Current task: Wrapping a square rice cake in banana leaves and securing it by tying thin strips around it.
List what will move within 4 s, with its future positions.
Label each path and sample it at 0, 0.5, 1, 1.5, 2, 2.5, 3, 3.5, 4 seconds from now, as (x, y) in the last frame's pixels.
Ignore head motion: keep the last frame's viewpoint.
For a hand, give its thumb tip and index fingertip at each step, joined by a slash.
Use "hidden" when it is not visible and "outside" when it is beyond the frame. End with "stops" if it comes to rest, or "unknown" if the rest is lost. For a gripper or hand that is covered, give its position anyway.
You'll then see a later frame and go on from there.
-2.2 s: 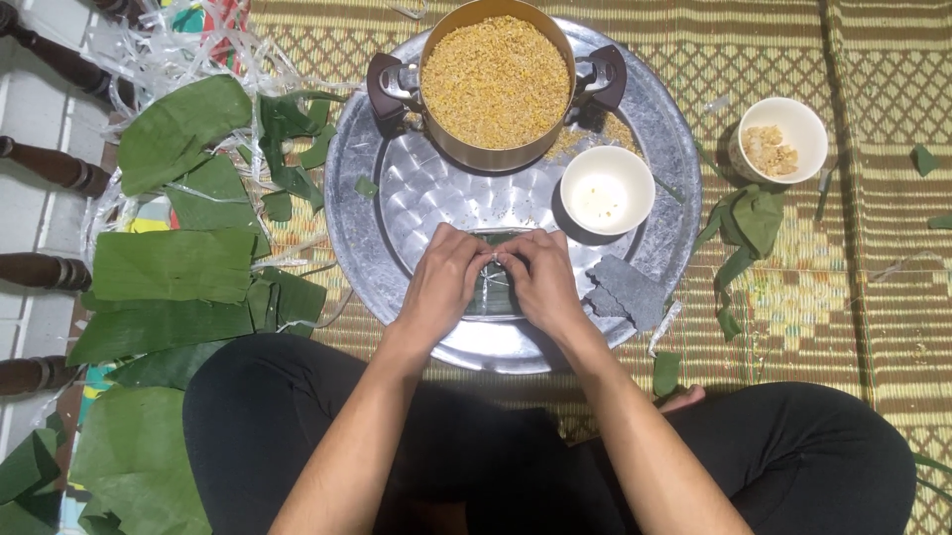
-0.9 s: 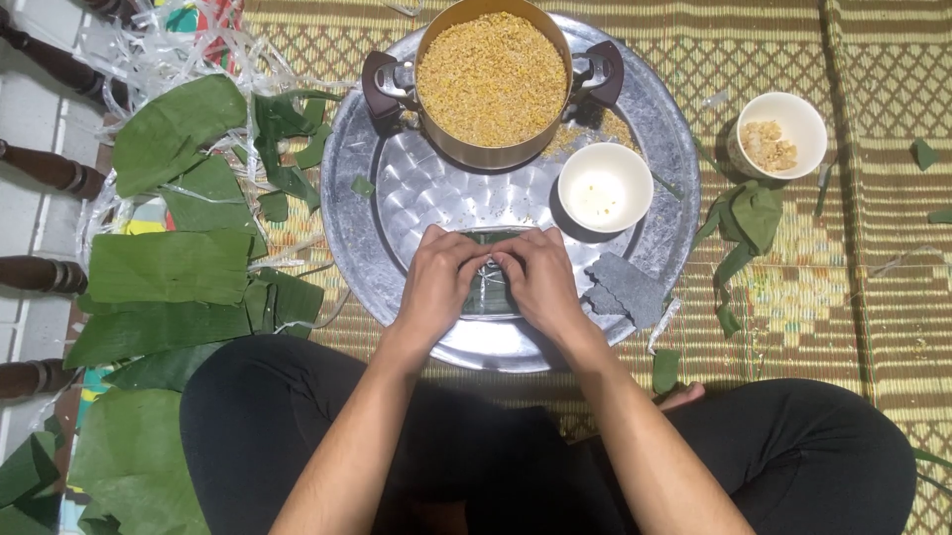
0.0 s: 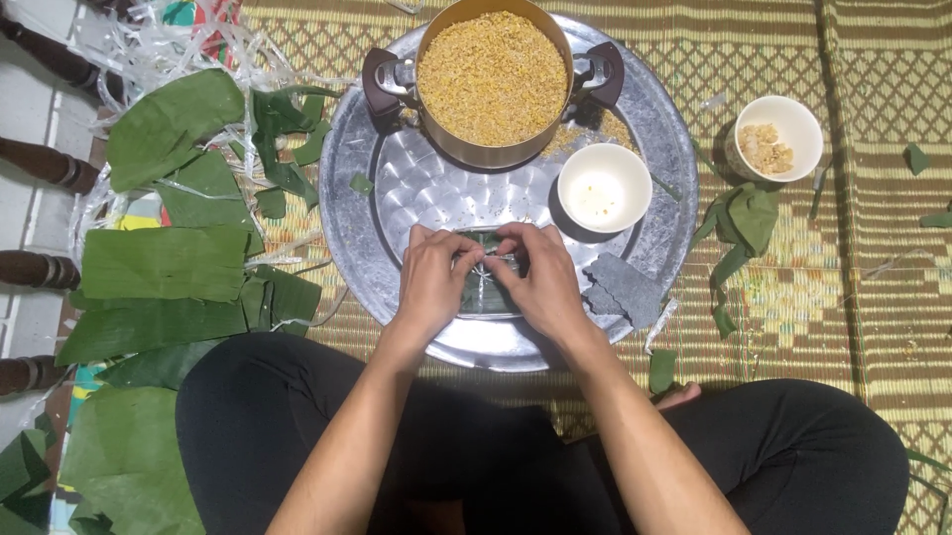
right hand: (488, 263)/(497, 238) (496, 262)/(495, 235) (493, 266)/(491, 240) (494, 264)/(497, 238) (497, 260)/(494, 255) stops

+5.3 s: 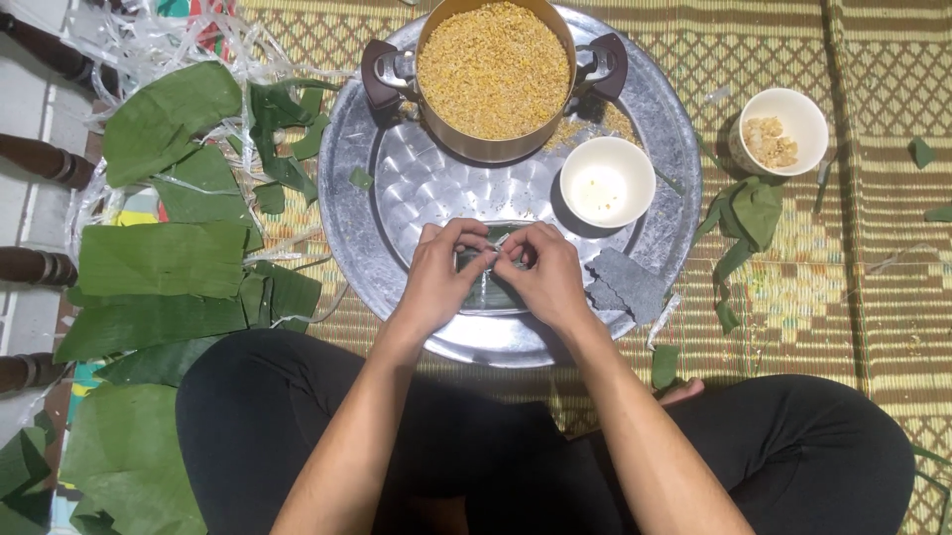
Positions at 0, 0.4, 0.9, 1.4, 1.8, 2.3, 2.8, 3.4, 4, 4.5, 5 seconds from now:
left hand: (490, 259)/(486, 237) (484, 254)/(491, 248) (481, 249)/(488, 242) (477, 240)/(481, 240) (469, 247)/(467, 247) (494, 241)/(492, 243) (512, 259)/(499, 247) (498, 248)/(493, 240) (490, 247)/(492, 237) stops
right hand: (497, 262)/(504, 258) (502, 252)/(499, 244) (506, 257)/(504, 249) (520, 253)/(517, 248) (540, 244)/(547, 253) (532, 242)/(539, 248) (513, 235)/(519, 238) (514, 244)/(503, 232) (500, 236)/(498, 237) (496, 234)/(494, 238) (491, 243)/(490, 243)

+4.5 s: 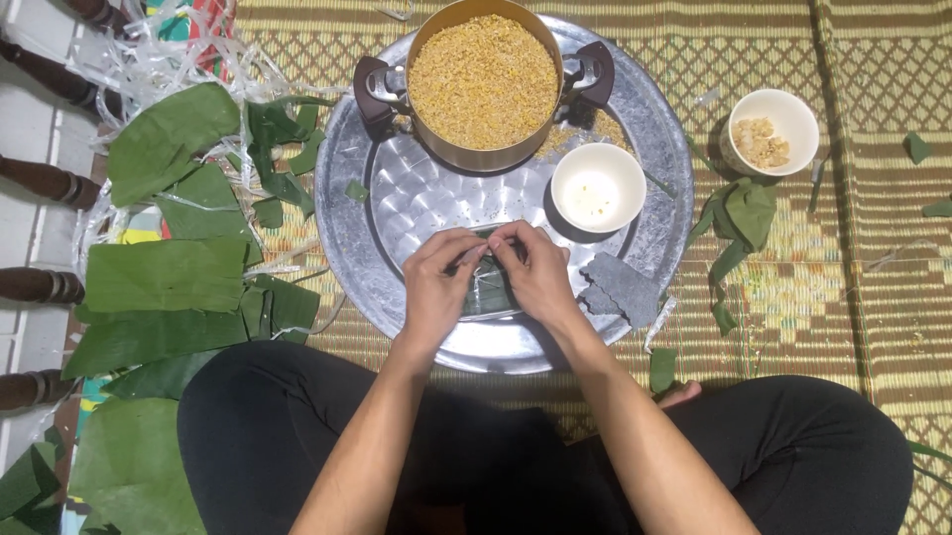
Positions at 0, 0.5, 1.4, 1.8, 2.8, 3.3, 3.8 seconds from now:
left hand: (483, 251)/(488, 245) (480, 256)/(490, 252) (471, 252)/(472, 242) (472, 256)/(475, 245) (478, 250)/(476, 240) (474, 251)/(467, 235) (482, 256)/(479, 246)
right hand: (493, 243)/(492, 246) (489, 251)/(488, 252) (478, 256)/(478, 244) (482, 254)/(481, 251) (485, 247)/(485, 248) (479, 257)/(484, 258) (482, 263)/(488, 266)

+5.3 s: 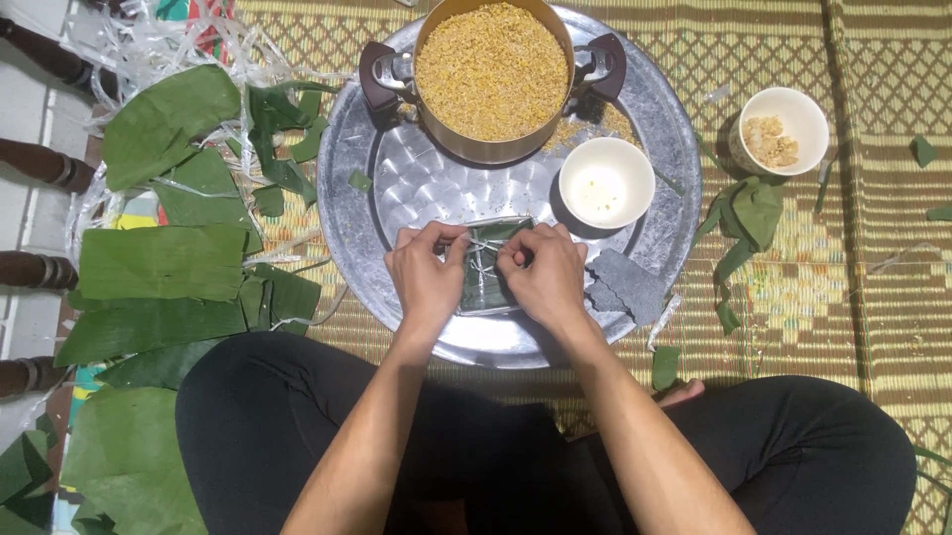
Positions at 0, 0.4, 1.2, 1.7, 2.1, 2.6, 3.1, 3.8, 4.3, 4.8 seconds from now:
square banana-leaf rice cake parcel: (489, 267) (491, 268) (506, 256) (508, 249) (512, 250) (524, 239) stops
thin white tying strip: (482, 247) (483, 247) (485, 252) (492, 248) (495, 247) (509, 233) stops
thin white tying strip: hidden hidden hidden hidden hidden hidden hidden hidden (145, 178) outside
left hand: (464, 240)/(464, 238) (466, 243)/(459, 228) (481, 272)/(456, 261) (490, 278)/(460, 282) (497, 275)/(467, 281) (493, 294)/(471, 276) (427, 365)/(405, 305) (224, 197)/(201, 179) (161, 194)/(146, 196) outside
right hand: (503, 257)/(506, 263) (508, 260)/(512, 257) (531, 244)/(562, 237) (535, 239)/(557, 225) (541, 241)/(558, 219) (565, 246)/(578, 238) (604, 345)/(603, 325) (595, 335)/(593, 321) (594, 334)/(598, 316) (581, 327)/(585, 312)

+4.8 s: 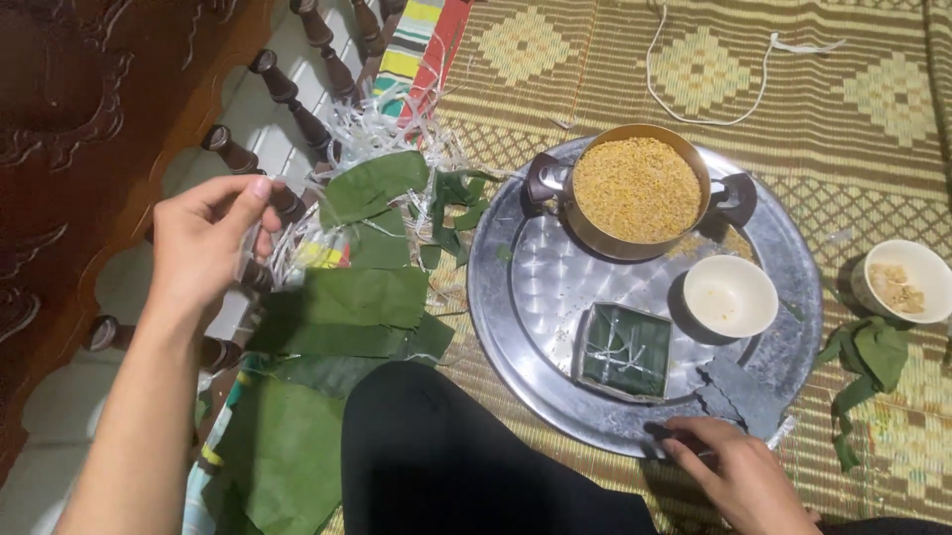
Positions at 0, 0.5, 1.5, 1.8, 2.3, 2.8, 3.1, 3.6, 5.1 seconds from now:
square banana-leaf rice cake parcel: (623, 352) (623, 352) (623, 352) (623, 352) (623, 352) (633, 369) (632, 368) (643, 371) (641, 367)
thin white tying strip: (610, 345) (610, 345) (610, 345) (610, 345) (610, 345) (618, 360) (617, 359) (637, 361) (632, 357)
thin white tying strip: (256, 242) (630, 442) (780, 417) (644, 418) (671, 445) (723, 428) (698, 485) (686, 462) (676, 472)
left hand: (265, 188)/(277, 188) (632, 454)/(632, 445) (591, 352)/(570, 325) (634, 388)/(645, 388) (677, 445)/(681, 459) (605, 343)/(577, 338) (608, 342)/(578, 344) (648, 356)/(609, 343) (659, 368)/(624, 337)
right hand: (672, 449)/(675, 435) (627, 463)/(593, 428) (769, 415)/(758, 382) (679, 448)/(656, 418) (684, 418)/(677, 410) (734, 379)/(728, 374) (692, 368)/(689, 364) (693, 374)/(691, 368) (670, 383)/(686, 354)

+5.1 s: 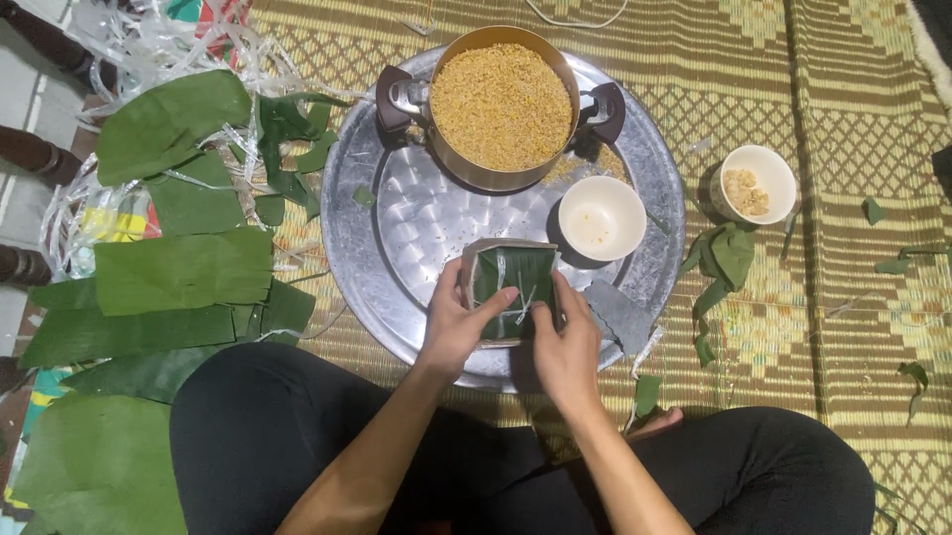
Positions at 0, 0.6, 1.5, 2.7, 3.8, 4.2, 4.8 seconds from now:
square banana-leaf rice cake parcel: (510, 291) (513, 300) (514, 309) (515, 308) (524, 327) (523, 328) (513, 321)
thin white tying strip: (500, 282) (501, 289) (502, 299) (498, 296) (503, 315) (496, 314) (480, 305)
thin white tying strip: (546, 394) (548, 417) (553, 401) (563, 361) (568, 365) (570, 374) (567, 359)
left hand: (524, 294)/(490, 263) (516, 312)/(500, 277) (511, 327)/(504, 292) (514, 323)/(505, 289) (507, 343)/(511, 301) (496, 336)/(502, 301) (486, 331)/(492, 297)
right hand: (536, 306)/(552, 273) (533, 304)/(552, 278) (552, 276)/(554, 273) (561, 291)/(564, 281) (567, 310)/(565, 275) (563, 309)/(559, 259) (586, 291)/(572, 274)

